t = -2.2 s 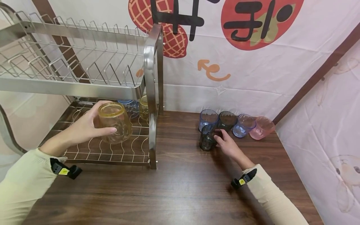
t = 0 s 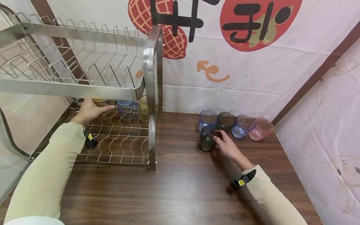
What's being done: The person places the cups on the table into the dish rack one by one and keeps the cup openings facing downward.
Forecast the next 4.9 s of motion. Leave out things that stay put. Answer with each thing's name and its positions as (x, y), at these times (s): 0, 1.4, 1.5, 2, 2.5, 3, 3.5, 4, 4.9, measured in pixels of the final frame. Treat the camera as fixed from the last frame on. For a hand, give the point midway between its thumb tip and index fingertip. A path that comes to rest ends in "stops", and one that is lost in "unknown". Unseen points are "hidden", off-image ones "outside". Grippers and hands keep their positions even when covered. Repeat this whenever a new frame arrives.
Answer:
dark gray translucent cup: (207, 139) (207, 139) (206, 139) (206, 139) (206, 139) (208, 139) (212, 137) (216, 136) (221, 134)
left hand: (102, 99) (99, 99) (99, 99) (99, 100) (99, 100) (94, 101) (88, 97) (84, 116) (106, 142)
right hand: (207, 134) (206, 135) (206, 136) (204, 137) (204, 137) (207, 136) (210, 135) (214, 134) (219, 130)

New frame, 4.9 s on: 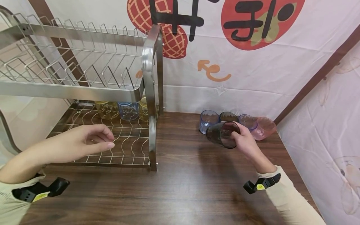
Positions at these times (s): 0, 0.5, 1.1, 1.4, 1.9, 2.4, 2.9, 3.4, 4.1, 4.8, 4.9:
dark gray translucent cup: (222, 134) (221, 134) (219, 136) (218, 137) (213, 139) (206, 143) (200, 148) (197, 145) (195, 144) stops
left hand: (106, 143) (118, 150) (137, 154) (149, 155) (165, 153) (178, 141) (187, 136) (191, 133) (190, 133) (188, 139) (188, 140)
right hand: (220, 130) (218, 127) (217, 128) (216, 128) (212, 129) (205, 131) (200, 135) (196, 135) (194, 143) (200, 142) (201, 142)

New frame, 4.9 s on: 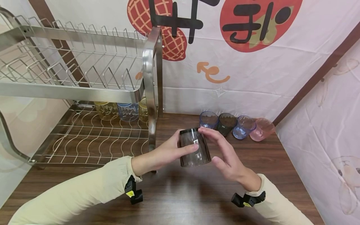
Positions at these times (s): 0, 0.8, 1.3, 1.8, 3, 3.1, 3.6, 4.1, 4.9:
dark gray translucent cup: (194, 147) (193, 149) (192, 150) (190, 151) (172, 156) (170, 156) (152, 154) (136, 151) (115, 138)
left hand: (187, 141) (188, 141) (188, 143) (187, 147) (171, 152) (167, 152) (148, 148) (133, 146) (110, 132)
right hand: (200, 142) (205, 140) (210, 135) (219, 127) (237, 117) (239, 116) (249, 113) (262, 112) (269, 119)

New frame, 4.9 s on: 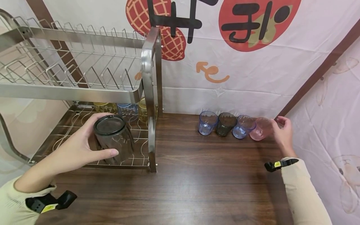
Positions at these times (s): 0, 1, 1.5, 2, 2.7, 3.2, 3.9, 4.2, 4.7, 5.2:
dark gray translucent cup: (114, 139) (91, 120) (82, 115) (79, 113) (77, 112) (80, 112) (83, 112) stops
left hand: (110, 132) (88, 112) (81, 105) (80, 103) (77, 103) (79, 104) (72, 101) (70, 104) (73, 103) (74, 101)
right hand: (268, 118) (261, 125) (260, 126) (260, 126) (261, 126) (261, 127) (261, 126) (261, 127) (260, 128) (257, 130)

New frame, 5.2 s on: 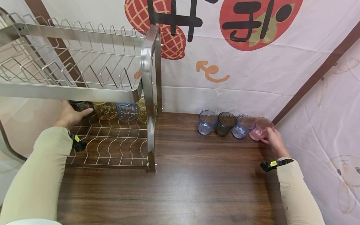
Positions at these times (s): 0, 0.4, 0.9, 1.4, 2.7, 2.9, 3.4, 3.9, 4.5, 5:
pink translucent cup: (260, 129) (260, 129) (261, 129) (261, 129) (272, 126) (273, 125) (274, 121) (271, 119) (262, 116) (252, 118)
left hand: (72, 100) (70, 99) (70, 99) (71, 100) (68, 109) (71, 107) (68, 109) (79, 114) (93, 125) (104, 137)
right hand: (257, 130) (257, 129) (257, 129) (256, 129) (269, 125) (270, 124) (271, 121) (269, 117) (260, 113) (250, 114)

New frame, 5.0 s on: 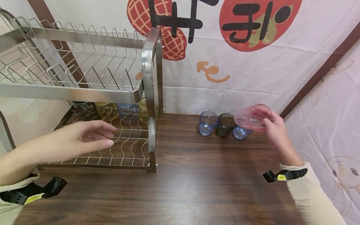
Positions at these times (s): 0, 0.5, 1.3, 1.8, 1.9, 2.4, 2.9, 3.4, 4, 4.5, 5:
pink translucent cup: (252, 118) (242, 123) (224, 133) (213, 139) (211, 140) (198, 145) (197, 145) (193, 145) (191, 147) (190, 150) (189, 152)
left hand: (106, 137) (124, 145) (168, 143) (177, 132) (179, 131) (185, 130) (190, 135) (190, 137) (188, 141) (187, 144) (188, 147)
right hand: (250, 114) (241, 117) (225, 124) (214, 128) (211, 129) (198, 137) (198, 137) (193, 143) (193, 150) (197, 151) (203, 148)

